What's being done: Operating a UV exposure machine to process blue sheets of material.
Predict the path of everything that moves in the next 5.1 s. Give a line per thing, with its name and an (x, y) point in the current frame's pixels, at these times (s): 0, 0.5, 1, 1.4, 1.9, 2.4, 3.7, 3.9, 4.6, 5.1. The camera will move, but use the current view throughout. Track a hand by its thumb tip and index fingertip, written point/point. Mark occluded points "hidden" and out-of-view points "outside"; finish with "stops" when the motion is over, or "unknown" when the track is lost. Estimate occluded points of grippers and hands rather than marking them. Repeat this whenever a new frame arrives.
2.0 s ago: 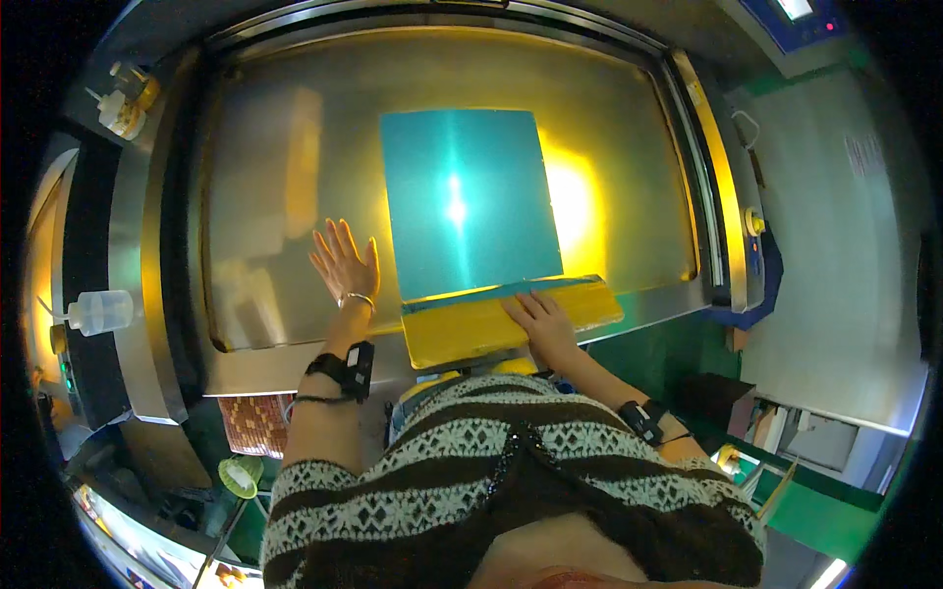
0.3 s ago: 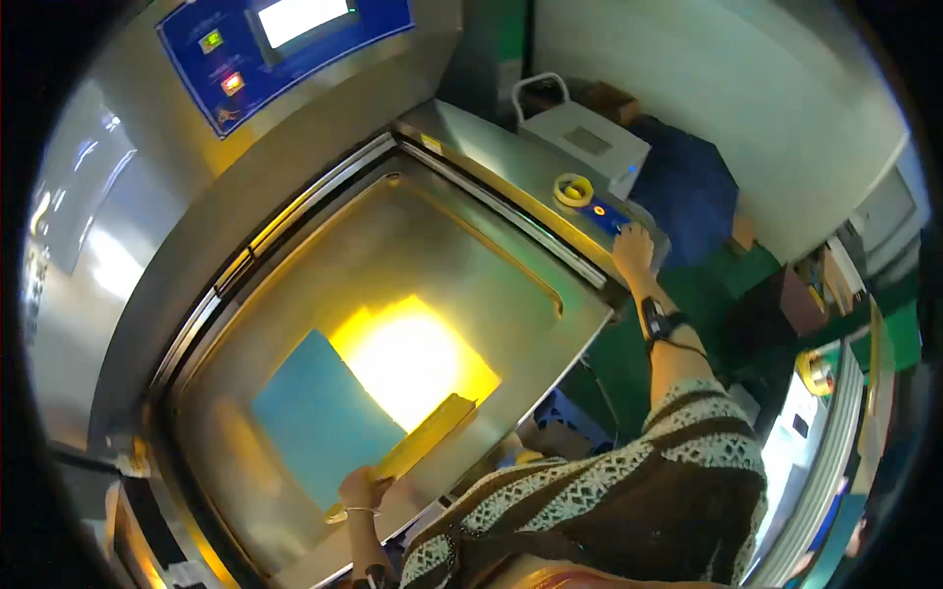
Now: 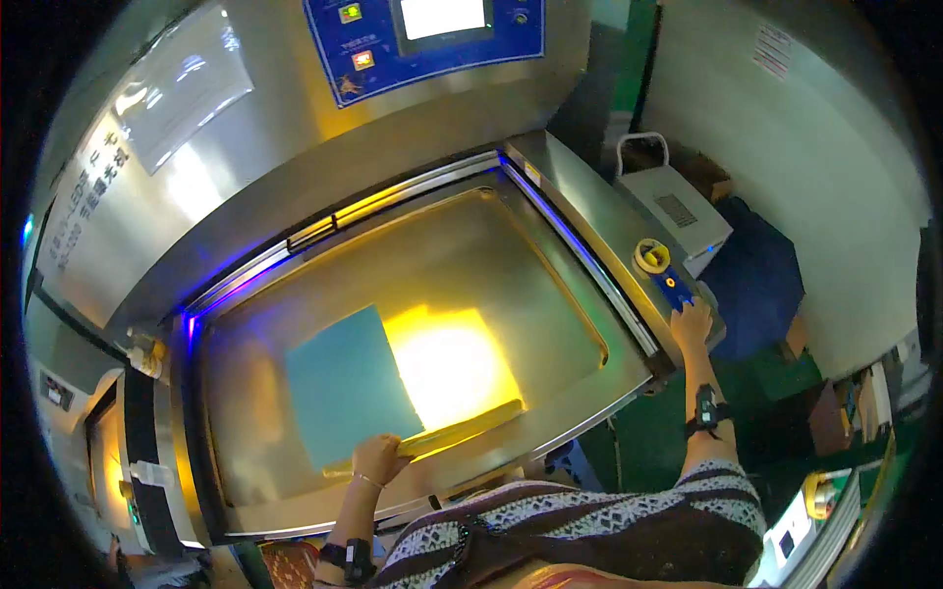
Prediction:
long yellow squeegee: (435, 439) (453, 456) (506, 383) (503, 376) (517, 453) stops
dark green patterned panel: hidden hidden (268, 280) (268, 280) (268, 280) (268, 280) (268, 280) (302, 352) (295, 349) (382, 311)
steel-framed clear lid with black handle: hidden hidden (328, 269) (328, 269) (297, 322) (305, 342) (163, 408) (171, 367) (536, 476) (536, 476)
left hand: (412, 458)/(395, 450) (455, 462)/(442, 451) (420, 494)/(408, 489) (407, 504)/(399, 504) (328, 424)/(335, 418) (362, 431)/(370, 434) (236, 414)/(238, 413) (243, 424)/(245, 426) (246, 422)/(252, 431) (331, 386)/(324, 395)
right hand: (676, 308)/(684, 301) (499, 459)/(484, 444) (539, 395)/(536, 386) (493, 402)/(488, 389) (378, 389)/(366, 374) (408, 442)/(409, 435) (174, 367)/(148, 315) (212, 305)/(202, 241) (373, 375)/(392, 378) (481, 334)/(501, 318)

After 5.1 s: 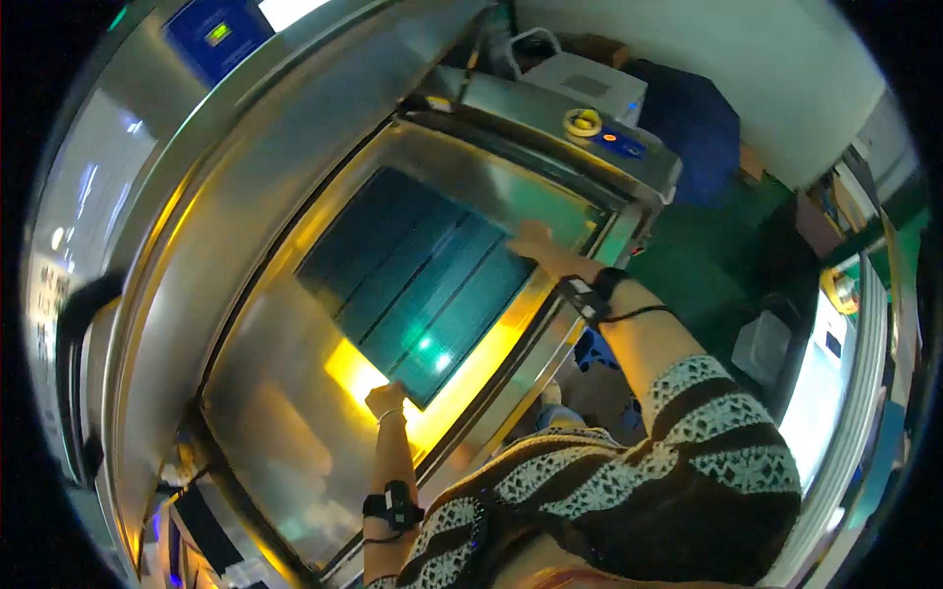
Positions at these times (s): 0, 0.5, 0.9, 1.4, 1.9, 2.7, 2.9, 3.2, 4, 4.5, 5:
plain blue sheet: hidden hidden (892, 452) (892, 452) (892, 452) (892, 429) (875, 423) (755, 323) (414, 331) (400, 330) (400, 330)
dark green patterned panel: (414, 284) (406, 319) (563, 325) (762, 401) (821, 468) (843, 453) (843, 453) (843, 453) hidden hidden hidden
steel-framed clear lid with black handle: (236, 221) (236, 221) (236, 221) (236, 221) (236, 221) (236, 221) (236, 221) (236, 221) (258, 247) (353, 307) (422, 343)
left hand: (396, 377)/(394, 392) (379, 378)/(371, 386) (432, 333)/(424, 336) (607, 316)/(609, 311) (583, 336)/(582, 338) (545, 357)/(545, 358) (540, 366)/(542, 370) (573, 359)/(588, 360) (413, 395)/(383, 386) (239, 495)/(227, 489) (443, 415)/(417, 404)
right hand: (511, 251)/(521, 233) (506, 333)/(511, 322) (625, 410)/(622, 387) (728, 480)/(742, 465) (779, 528)/(782, 526) (878, 420)/(871, 411) (844, 427)/(837, 432) (714, 384)/(710, 397) (166, 214)/(190, 179) (418, 415)/(426, 377) (533, 451)/(529, 445)

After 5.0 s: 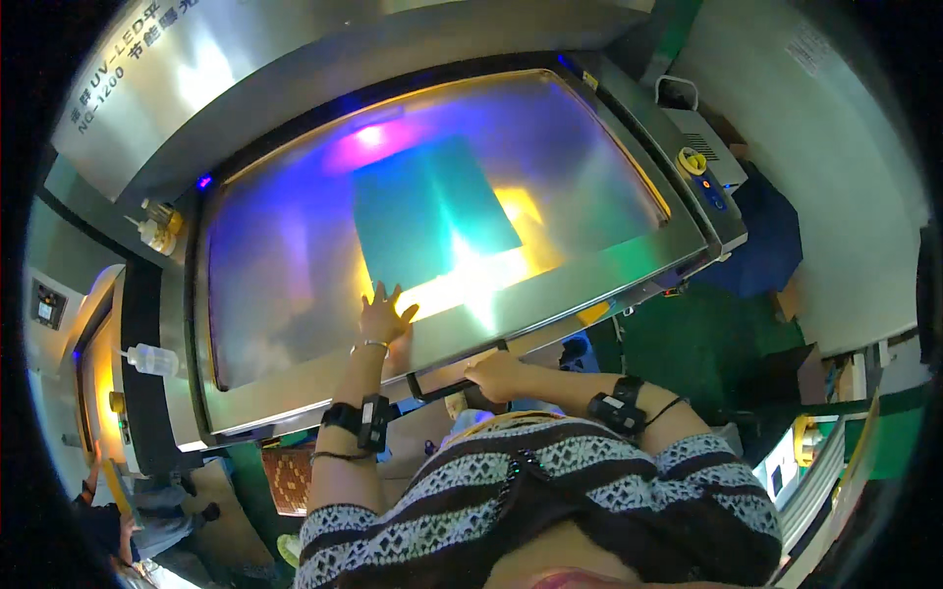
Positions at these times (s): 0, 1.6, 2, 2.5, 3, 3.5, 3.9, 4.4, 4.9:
long yellow squeegee: (592, 312) hidden (586, 331) (661, 362) (491, 248) (455, 278) (444, 280) stops
steel-framed clear lid with black handle: (427, 236) (392, 221) stops
left hand: (415, 307)/(396, 285) (399, 325)/(376, 299) (407, 314)/(384, 291) (411, 313)/(393, 291) (396, 310)/(379, 295) (388, 307)/(379, 295) (394, 314)/(382, 307) (391, 313)/(379, 313) (391, 312)/(375, 302)
right hand: (481, 388)/(480, 380) (555, 342)/(569, 322) (581, 324)/(591, 314) (643, 411)/(647, 397) (555, 251)/(548, 235) (523, 261)/(508, 248) (511, 277)/(498, 260) (510, 280)/(486, 258) (508, 276)/(483, 256)

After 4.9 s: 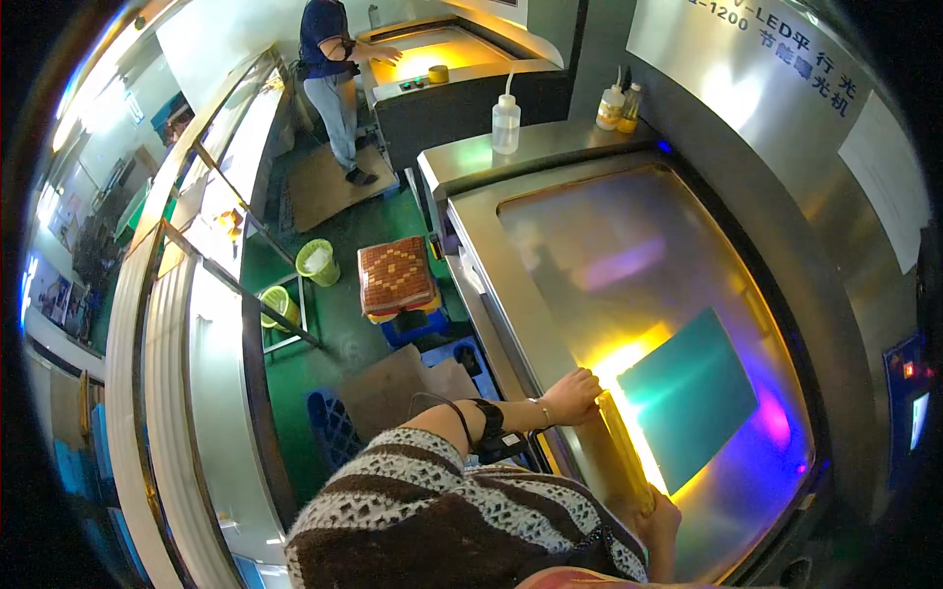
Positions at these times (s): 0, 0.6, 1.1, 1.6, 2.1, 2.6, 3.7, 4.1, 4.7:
long yellow squeegee: (625, 449) (623, 445) (632, 449) (710, 372) (733, 349) (703, 419) (749, 421) (732, 408) (631, 460)
left hand: (594, 409)/(602, 391) (597, 406)/(601, 391) (577, 380)/(572, 372) (582, 372)/(580, 364) (585, 365)/(584, 363) (592, 366)/(600, 350) (635, 365)/(647, 357) (668, 398)/(672, 390) (583, 401)/(582, 390)
right hand: (634, 511)/(652, 486) (635, 512)/(653, 484) (639, 509)/(646, 486) (719, 429)/(718, 408) (737, 407)/(733, 396) (678, 460)/(689, 433) outside (712, 485)/(723, 470) (608, 500)/(620, 494)

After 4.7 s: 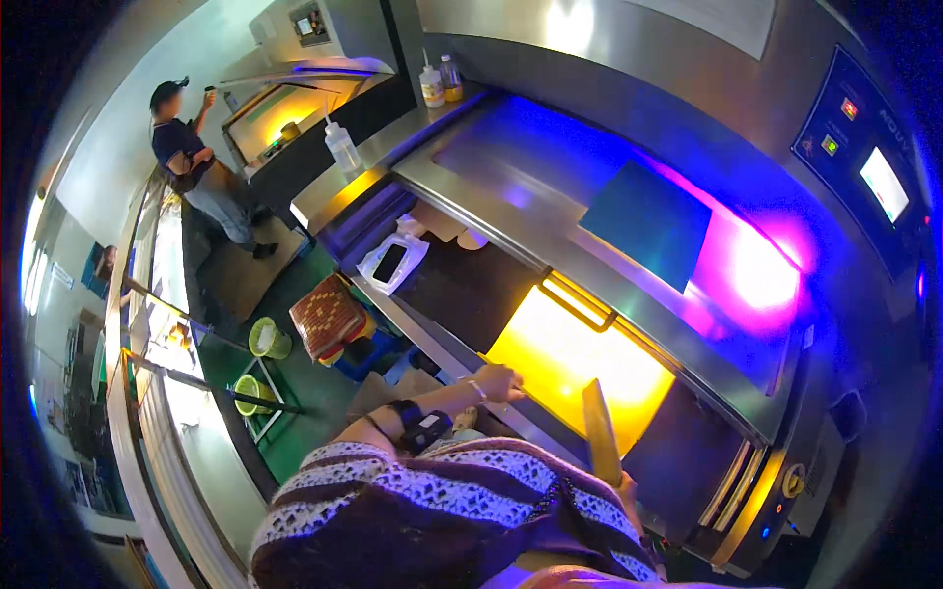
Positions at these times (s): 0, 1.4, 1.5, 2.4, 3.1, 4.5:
long yellow squeegee: (603, 439) (625, 450) stops
plain blue sheet: hidden (574, 243) (574, 243) (574, 243) (573, 286) outside
steel-framed clear lid with black handle: hidden (596, 265) (596, 269) (581, 270) (614, 104) (855, 393)
left hand: (521, 399)/(519, 386) (495, 333)/(497, 340) (496, 336)/(498, 343) (445, 298)/(480, 304) (482, 274)/(480, 276) (582, 334)/(583, 340)
right hand: (605, 478)/(616, 467) (532, 380)/(540, 366) (529, 383)/(536, 371) (510, 380)/(523, 367) (665, 115)/(692, 94) outside

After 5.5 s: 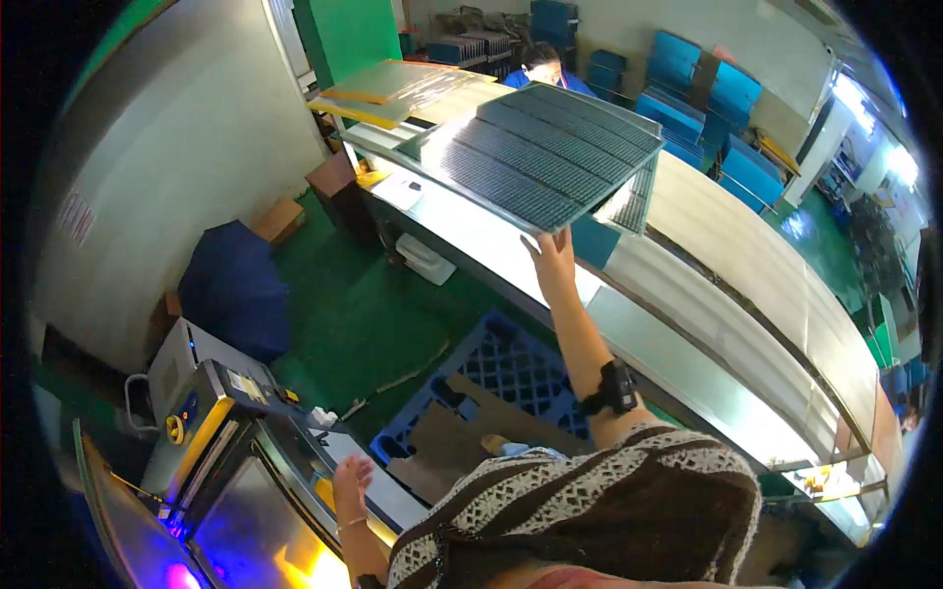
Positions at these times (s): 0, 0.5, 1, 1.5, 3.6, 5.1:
dark green patterned panel: (538, 155) (538, 157) (475, 333) (335, 499) outside outside
dark green patterned panel: (567, 169) (568, 167) (511, 295) (320, 429) (300, 525) (300, 525)
steel-framed clear lid with black handle: (130, 530) (130, 530) (130, 530) (130, 530) outside (334, 555)
left hand: (352, 458)/(359, 457) (381, 400)/(387, 398) (361, 367)/(391, 366) (386, 582)/(372, 565) unknown
right hand: (550, 232)/(549, 215) (572, 203)/(569, 199) (620, 387)/(607, 358) (423, 405)/(408, 402) unknown

